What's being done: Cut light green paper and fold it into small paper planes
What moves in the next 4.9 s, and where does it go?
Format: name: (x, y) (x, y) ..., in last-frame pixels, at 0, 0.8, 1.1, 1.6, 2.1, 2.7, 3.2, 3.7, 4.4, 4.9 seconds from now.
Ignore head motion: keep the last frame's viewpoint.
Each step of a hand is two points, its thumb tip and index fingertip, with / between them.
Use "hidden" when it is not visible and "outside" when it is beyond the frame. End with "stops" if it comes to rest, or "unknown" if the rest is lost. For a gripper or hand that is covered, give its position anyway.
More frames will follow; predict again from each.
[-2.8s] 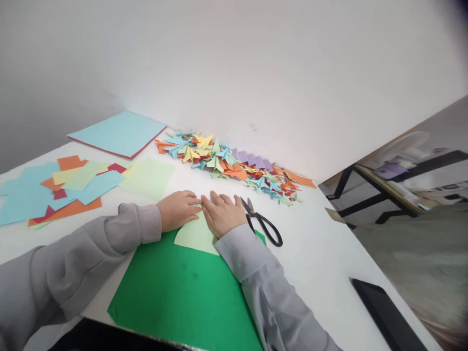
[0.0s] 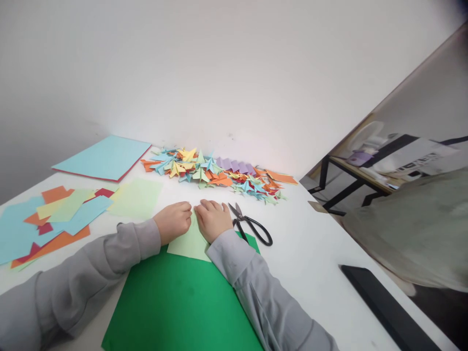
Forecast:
light green folded paper plane: (190, 240) (193, 246) (195, 249) (193, 252) (190, 254) (192, 245) (201, 232) (211, 224) (209, 220) (198, 206)
left hand: (190, 219)/(188, 225) (205, 221)/(199, 217) (208, 219)/(201, 220) (206, 222)/(201, 222) (203, 216)/(199, 224) (202, 215)/(199, 222) (200, 214)/(196, 222) (199, 213)/(197, 219) (191, 206)/(193, 211) (188, 194)/(185, 195)
right hand: (198, 212)/(195, 211) (201, 208)/(206, 213) (202, 213)/(207, 214) (204, 210)/(210, 216) (202, 211)/(209, 217) (207, 205)/(213, 212) (221, 197)/(225, 205) (231, 194)/(236, 203) (231, 194)/(235, 203) (223, 197)/(226, 203)

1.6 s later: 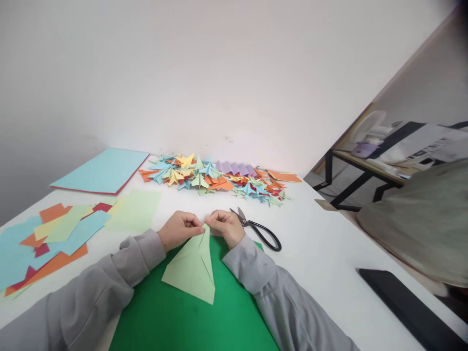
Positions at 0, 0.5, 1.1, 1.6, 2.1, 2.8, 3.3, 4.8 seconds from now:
light green folded paper plane: (195, 265) (192, 268) (193, 258) (203, 243) (213, 233) (210, 230) (197, 215) (198, 212)
left hand: (206, 231)/(202, 232) (204, 225)/(200, 234) (202, 224)/(200, 232) (200, 224)/(196, 232) (198, 222)/(197, 229) (190, 215)/(192, 220) (186, 203)/(184, 205) (196, 220)/(205, 216)
right hand: (204, 220)/(211, 225) (201, 220)/(210, 226) (207, 213)/(214, 220) (221, 204)/(226, 212) (231, 200)/(237, 208) (231, 200)/(237, 208) (223, 204)/(227, 210) (209, 220)/(200, 218)

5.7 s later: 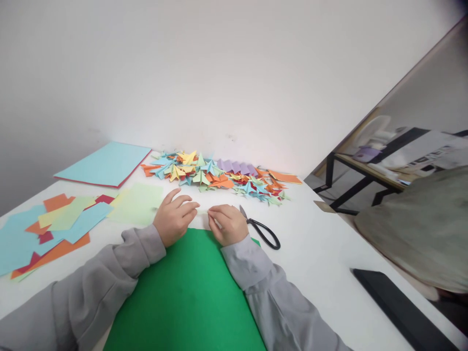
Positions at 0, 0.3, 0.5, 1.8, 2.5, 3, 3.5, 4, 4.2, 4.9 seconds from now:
light green folded paper plane: (202, 210) (202, 209) (202, 208) (202, 232) (191, 253) (190, 258) (193, 261) (193, 251) (186, 234) (193, 253)
left hand: (192, 213)/(198, 216) (192, 212)/(197, 215) (190, 211)/(196, 213) (197, 205)/(195, 211) (202, 212)/(200, 214) (200, 211)/(201, 216) (204, 215)/(198, 219) (197, 208)/(193, 211) (185, 195)/(182, 197) (200, 208)/(199, 215)
right hand: (210, 216)/(206, 215) (211, 216)/(206, 214) (215, 215)/(207, 211) (208, 211)/(209, 216) (194, 224)/(204, 235) (192, 225)/(196, 236) (193, 223)/(201, 237) (200, 226)/(208, 236) (201, 227)/(205, 237) (196, 223)/(201, 232)

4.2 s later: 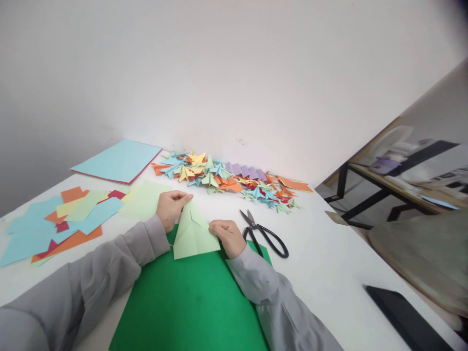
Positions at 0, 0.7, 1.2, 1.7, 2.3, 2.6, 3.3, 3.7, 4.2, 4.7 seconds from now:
light green folded paper plane: (194, 234) (201, 253) (202, 261) (216, 242) (208, 251) (200, 262) (200, 261) (210, 250) (211, 255) (213, 264)
left hand: (195, 196)/(191, 198) (209, 209)/(208, 216) (213, 223)/(205, 232) (211, 226)/(199, 234) (215, 227)/(206, 236) unknown
right hand: (210, 228)/(213, 239) (205, 224)/(209, 233) (211, 216)/(215, 225) (231, 205)/(232, 211) (222, 209)/(223, 217) (211, 216)/(214, 224) (214, 215)/(216, 221) (223, 209)/(225, 214) (211, 217)/(212, 226) (204, 224)/(214, 235)

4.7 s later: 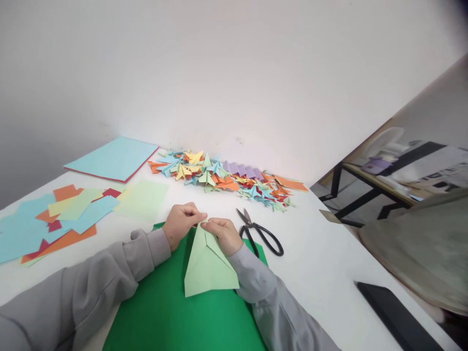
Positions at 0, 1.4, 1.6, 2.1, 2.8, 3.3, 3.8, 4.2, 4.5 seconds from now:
light green folded paper plane: (208, 262) (201, 252) (201, 254) (201, 252) (203, 228) (206, 217) (206, 215) (206, 212) (203, 220)
left hand: (211, 215)/(202, 223) (205, 211)/(196, 214) (202, 205)/(199, 212) (201, 203)/(200, 208) (204, 209)/(197, 206) (207, 213)/(204, 208) (204, 212)/(203, 208) (193, 208)/(203, 211) (190, 219)/(198, 219)
right hand: (200, 223)/(210, 234) (196, 229)/(200, 237) (195, 231)/(200, 240) (197, 229)/(200, 238) (208, 216)/(209, 222) (215, 212)/(215, 210) (215, 213)/(215, 210) (219, 218)/(212, 214) (214, 229)/(203, 227)

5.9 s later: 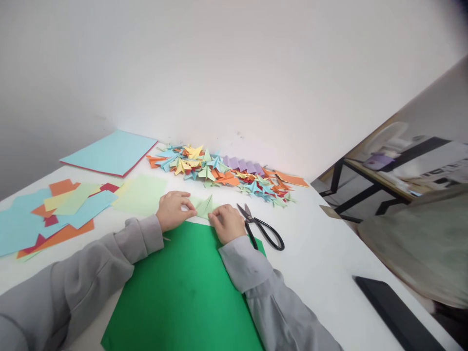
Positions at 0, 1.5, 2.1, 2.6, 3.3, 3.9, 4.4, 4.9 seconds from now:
left hand: (195, 211)/(194, 212) (194, 210)/(190, 216) (193, 210)/(190, 216) (194, 210)/(190, 216) (194, 211)/(195, 206) (195, 211)/(202, 208) stops
right hand: (210, 214)/(211, 217) (209, 211)/(213, 216) (208, 211)/(213, 218) (209, 211)/(213, 217) (208, 212)/(213, 215) (208, 212)/(213, 215) (210, 213)/(218, 210) (208, 221)/(197, 222)

